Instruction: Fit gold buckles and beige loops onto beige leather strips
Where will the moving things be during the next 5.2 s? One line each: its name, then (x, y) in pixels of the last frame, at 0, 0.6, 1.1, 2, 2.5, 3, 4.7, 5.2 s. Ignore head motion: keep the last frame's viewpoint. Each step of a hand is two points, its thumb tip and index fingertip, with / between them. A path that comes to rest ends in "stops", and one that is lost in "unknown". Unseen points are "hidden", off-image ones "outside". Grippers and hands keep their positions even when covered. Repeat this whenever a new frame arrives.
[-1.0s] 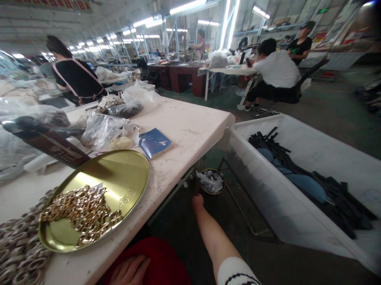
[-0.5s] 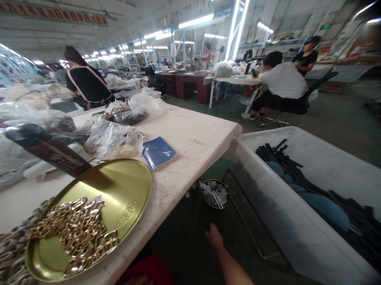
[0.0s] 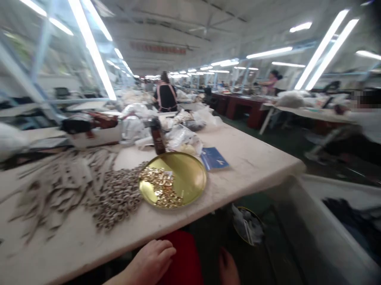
beige leather strip: hidden hidden hidden outside (80, 255) (69, 271) hidden hidden
left hand: (165, 254)/(174, 254) (79, 188)/(80, 188) (69, 180)/(73, 180) (80, 252)/(95, 251) (83, 243)/(98, 247) (77, 252)/(91, 254) unknown

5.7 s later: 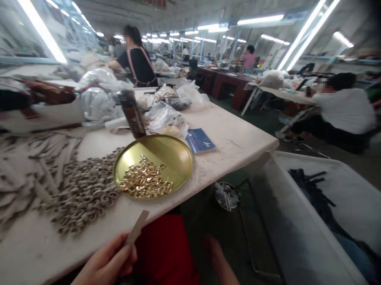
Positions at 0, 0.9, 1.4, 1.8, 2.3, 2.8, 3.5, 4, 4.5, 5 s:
beige leather strip: (131, 239) outside outside (48, 274) (48, 280) (65, 264) outside outside outside outside
gold buckle: hidden hidden hidden hidden hidden (121, 200) outside outside (33, 281) (23, 282)
small beige loop: hidden (108, 205) (101, 208) (70, 239) (50, 279) hidden hidden hidden hidden hidden
left hand: (138, 247)/(136, 252) outside/(44, 280) outside/(62, 269) (41, 278)/(64, 278) outside/(65, 262) (56, 269)/(69, 281) outside outside outside outside
right hand: (206, 229)/(205, 233) (109, 204)/(109, 201) (102, 209)/(104, 208) (66, 241)/(81, 235) outside/(54, 284) (125, 197)/(127, 201) outside outside/(44, 280) outside/(41, 273) outside/(46, 262)

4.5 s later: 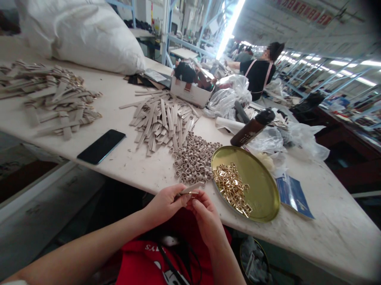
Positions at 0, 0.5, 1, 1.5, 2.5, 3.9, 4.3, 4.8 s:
beige leather strip: (182, 193) (180, 189) (182, 191) (181, 201) (181, 201) (179, 203) (184, 194) (186, 195)
gold buckle: (191, 195) (189, 191) (190, 199) (190, 204) (186, 200) (179, 200) (178, 191) (178, 194)
left hand: (190, 196)/(190, 202) (186, 193)/(185, 199) (188, 195)/(186, 199) (184, 209)/(185, 209) (185, 205)/(184, 208) (187, 207)/(183, 203) (187, 193)/(185, 197) (188, 193)/(186, 197)
right hand: (194, 199)/(192, 193) (192, 201)/(194, 189) (191, 196)/(189, 189) (187, 200)/(187, 191) (189, 199)/(188, 195) (193, 205)/(186, 211) (202, 184)/(203, 187) (202, 193)/(202, 190)

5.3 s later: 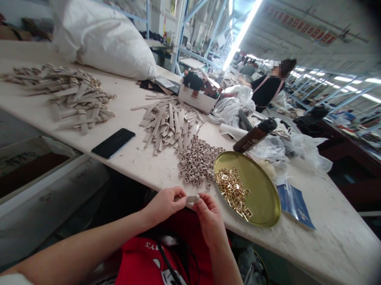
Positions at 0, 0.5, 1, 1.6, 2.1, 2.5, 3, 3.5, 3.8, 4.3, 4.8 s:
beige leather strip: (187, 199) (183, 194) (186, 193) (182, 205) (180, 209) (182, 208) (182, 207) (181, 213) (177, 213) (179, 208) (169, 181)
gold buckle: (179, 198) (187, 199) (190, 202) (199, 206) (197, 211) (195, 213) (195, 211) (192, 217) hidden hidden hidden
small beige loop: (197, 199) (189, 195) (187, 197) (186, 207) (184, 211) (184, 211) (183, 210) (184, 214) (182, 214) (183, 211) (173, 182)
left hand: (188, 200)/(187, 205) (186, 198)/(189, 194) (189, 200)/(184, 199) (186, 212)/(184, 210) (182, 217)/(183, 215) (184, 214)/(187, 213) (184, 212)/(184, 212) (184, 217)/(184, 217) (181, 218)/(177, 223) (181, 215)/(176, 219) (170, 180)/(166, 181)
right hand: (198, 201)/(199, 196) (194, 197)/(191, 194) (192, 199)/(189, 201) (191, 205)/(194, 201) (189, 210)/(189, 209) (189, 212)/(187, 211) (190, 210)/(189, 209) (187, 217)/(185, 217) (188, 215)/(185, 212) (188, 211)/(183, 207) (176, 187)/(176, 181)

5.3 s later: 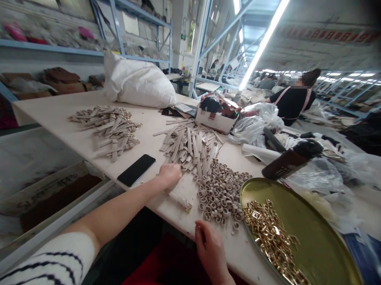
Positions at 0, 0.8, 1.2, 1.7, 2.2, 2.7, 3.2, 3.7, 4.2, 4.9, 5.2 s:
beige leather strip: hidden (161, 196) (172, 279) (178, 258) (175, 269) (198, 259) (188, 268) (210, 237) (214, 256) (208, 245) (209, 247)
gold buckle: hidden hidden hidden hidden hidden hidden hidden hidden (259, 224) (226, 242) (222, 242)
small beige loop: hidden hidden (208, 216) (208, 228) (210, 241) (205, 258) (209, 254) hidden hidden hidden hidden
left hand: (181, 172)/(177, 171) (168, 174)/(164, 170) (197, 256)/(198, 252) (196, 244)/(201, 242) (201, 241)/(203, 251) (206, 265)/(199, 276) (206, 263)/(212, 257) (215, 238)/(207, 247) (221, 260)/(213, 266) (205, 248)/(203, 258) (208, 249)/(207, 259)
right hand: (199, 229)/(195, 225) (221, 231)/(218, 226) (210, 219)/(209, 220) (211, 231)/(207, 228) (213, 244)/(213, 251) (206, 261)/(205, 254) (211, 247)/(210, 252) (263, 229)/(263, 226) (262, 226)/(262, 230) (229, 249)/(228, 251) (223, 249)/(225, 242)

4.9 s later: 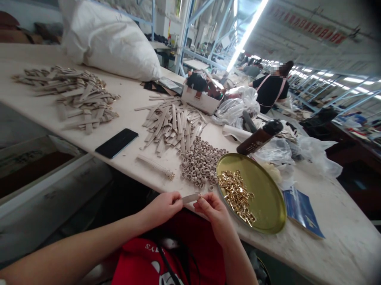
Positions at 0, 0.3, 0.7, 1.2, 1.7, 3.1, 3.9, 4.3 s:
beige leather strip: (185, 200) (186, 202) (189, 199) (188, 208) (187, 211) (194, 199) (191, 202) (190, 199)
gold buckle: (200, 196) (197, 196) (188, 197) (188, 205) (186, 211) (185, 198) stops
left hand: (183, 202)/(181, 210) (185, 203)/(184, 210) (190, 201)/(188, 206) (189, 210)/(187, 216) (189, 213)/(187, 219) (194, 199)/(189, 206) (194, 202)/(192, 210) (193, 198)/(194, 204)
right hand: (201, 199)/(201, 202) (197, 200)/(199, 197) (191, 202)/(191, 199) (192, 207)/(191, 208) (194, 212)/(193, 214) (203, 198)/(204, 200) (203, 198)/(200, 197) (199, 194)/(198, 193)

